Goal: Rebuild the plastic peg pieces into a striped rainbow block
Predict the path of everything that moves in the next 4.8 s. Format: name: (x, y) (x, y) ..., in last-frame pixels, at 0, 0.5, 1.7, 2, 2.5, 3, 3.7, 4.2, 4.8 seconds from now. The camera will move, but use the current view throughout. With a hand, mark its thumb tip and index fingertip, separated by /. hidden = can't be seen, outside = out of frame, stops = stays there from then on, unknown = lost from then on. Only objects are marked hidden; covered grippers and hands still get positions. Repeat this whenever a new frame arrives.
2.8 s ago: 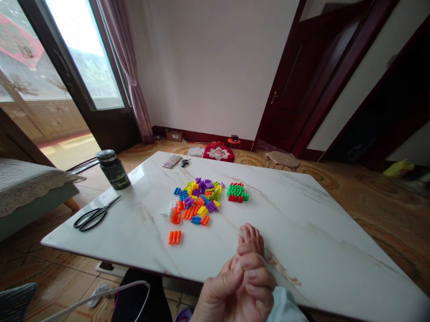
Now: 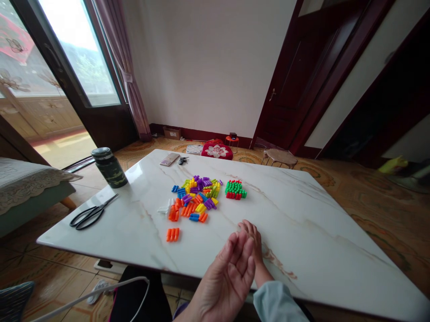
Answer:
orange peg piece: (173, 234) (173, 234) (173, 234) (174, 237) (199, 241) (216, 229) (216, 230) (219, 230) (201, 227)
purple peg piece: (210, 204) (210, 204) (210, 204) (210, 204) (210, 204) (210, 204) (213, 208) (216, 208) (211, 214)
left hand: (231, 242)/(233, 234) (232, 247)/(229, 238) (215, 249)/(211, 248) (183, 237)/(184, 232) (199, 246)/(204, 238) (217, 232)/(217, 220) (206, 212)/(212, 208) (225, 230)/(226, 219) (197, 228)/(203, 217)

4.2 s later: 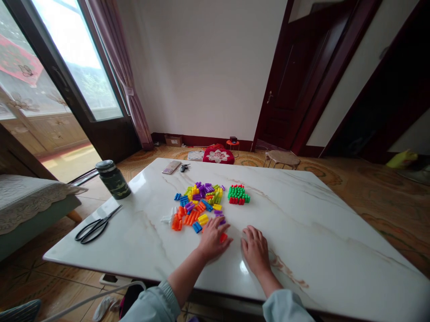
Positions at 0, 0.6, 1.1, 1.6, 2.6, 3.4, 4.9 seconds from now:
orange peg piece: (223, 238) (204, 236) (204, 236) (204, 236) (204, 236) (187, 230) (184, 229)
blue peg piece: (197, 227) (197, 224) (197, 227) (228, 250) (242, 239) (240, 238) (231, 204)
left hand: (229, 238)/(230, 226) (201, 236)/(207, 224) (192, 231)/(198, 223) (225, 247)/(230, 242) (219, 262)/(226, 252) (207, 244)/(207, 230) (213, 242)/(217, 228)
right hand: (245, 238)/(243, 231) (245, 238)/(243, 231) (245, 238)/(243, 232) (235, 248)/(234, 235) (244, 240)/(241, 238) (242, 240)/(241, 238) (234, 207)/(234, 207)

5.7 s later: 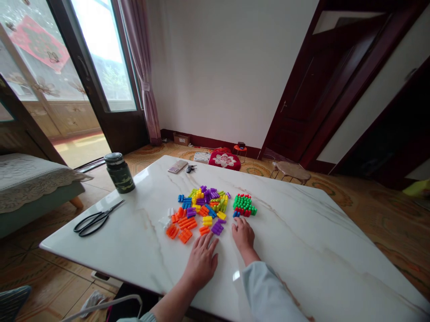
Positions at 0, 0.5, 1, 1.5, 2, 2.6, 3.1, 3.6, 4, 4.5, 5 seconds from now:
blue peg piece: (212, 212) (212, 212) (211, 213) (213, 214) (247, 222) (242, 217) stops
left hand: (214, 255)/(219, 240) (215, 255)/(219, 240) (215, 256)/(220, 238) (215, 256)/(220, 239) (213, 254)/(219, 240) (213, 254)/(219, 240) (213, 253)/(219, 240) (212, 254)/(219, 240) (213, 254)/(219, 240) (214, 253)/(219, 241) (212, 243)/(217, 241)
right hand: (236, 224)/(234, 219) (231, 219)/(228, 217) (214, 216)/(210, 213) (214, 215)/(213, 211) (248, 223)/(245, 219) (239, 228)/(236, 219) (237, 227)/(233, 219) (232, 228)/(229, 218) (237, 225)/(237, 218) (235, 246)/(235, 230) (236, 246)/(236, 231)

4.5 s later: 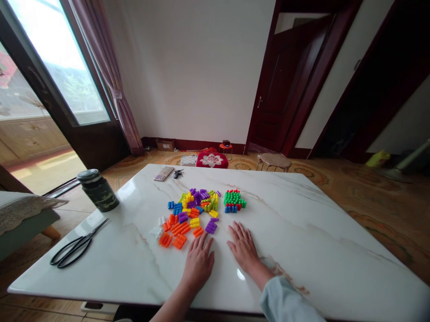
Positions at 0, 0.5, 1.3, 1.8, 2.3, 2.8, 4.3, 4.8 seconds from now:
blue peg piece: (200, 208) (200, 208) (200, 208) (200, 208) (203, 213) (227, 238) (242, 210) (240, 210)
left hand: (210, 252)/(214, 239) (206, 242)/(212, 239) (198, 206)/(206, 190) (198, 206)/(204, 195) (200, 215)/(205, 210) (225, 241)/(229, 239) (222, 255)/(230, 241) (221, 252)/(228, 246)
right hand: (231, 241)/(229, 226) (231, 241)/(229, 227) (231, 241)/(228, 227) (231, 242)/(228, 227) (231, 241)/(228, 227) (228, 243)/(225, 232) (244, 215)/(244, 205) (231, 240)/(226, 232)

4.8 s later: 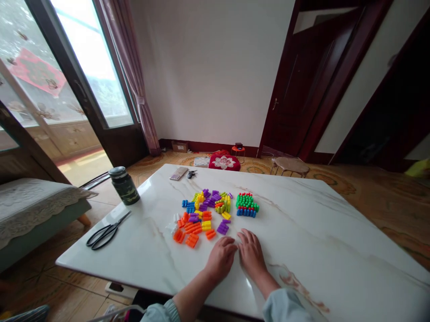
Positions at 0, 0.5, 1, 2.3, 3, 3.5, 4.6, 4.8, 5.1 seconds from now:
small orange peg piece: (211, 234) (211, 234) (211, 234) hidden (222, 263) (210, 230) stops
blue peg piece: (191, 208) (191, 208) (193, 205) (209, 217) (206, 242) (217, 247) (234, 230) stops
blue peg piece: hidden hidden hidden (209, 222) (205, 250) hidden (223, 226) stops
blue peg piece: (185, 204) (186, 203) hidden (190, 181) (190, 181) (190, 181) (194, 179) stops
left hand: (232, 253)/(240, 248) (190, 207)/(188, 198) (194, 203)/(191, 201) (210, 210)/(211, 212) (205, 230)/(204, 239) unknown
right hand: (242, 243)/(237, 234) (242, 243)/(237, 233) (242, 243)/(237, 233) (236, 243)/(235, 234) (221, 259)/(222, 260) (218, 247)/(221, 235) (245, 241)/(240, 231) stops

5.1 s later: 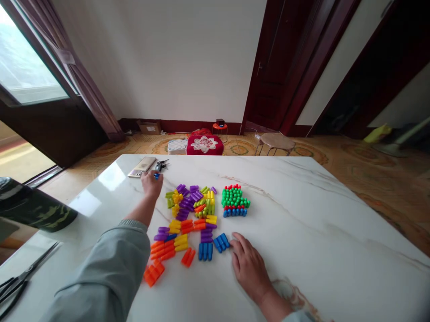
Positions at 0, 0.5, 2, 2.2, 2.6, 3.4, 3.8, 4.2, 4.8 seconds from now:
blue peg piece: (222, 242) (222, 242) (258, 215) (251, 209) stops
blue peg piece: (156, 175) (216, 319) hidden hidden hidden hidden hidden hidden hidden
purple peg piece: (206, 236) (206, 236) (206, 236) (206, 236) (206, 236) (211, 228) (204, 227) (193, 231) (193, 231)
left hand: (163, 174)/(161, 173) (219, 296)/(222, 288) (204, 265)/(210, 249) (204, 265)/(210, 249) (204, 265)/(207, 250) (204, 266)/(208, 253) stops
right hand: (237, 254)/(229, 242) (237, 255)/(223, 237) (264, 217)/(258, 211) (258, 211)/(253, 205) (256, 212)/(253, 204) (216, 232)/(212, 217) (216, 226)/(211, 212) (211, 228)/(208, 210) (212, 233)/(206, 221)

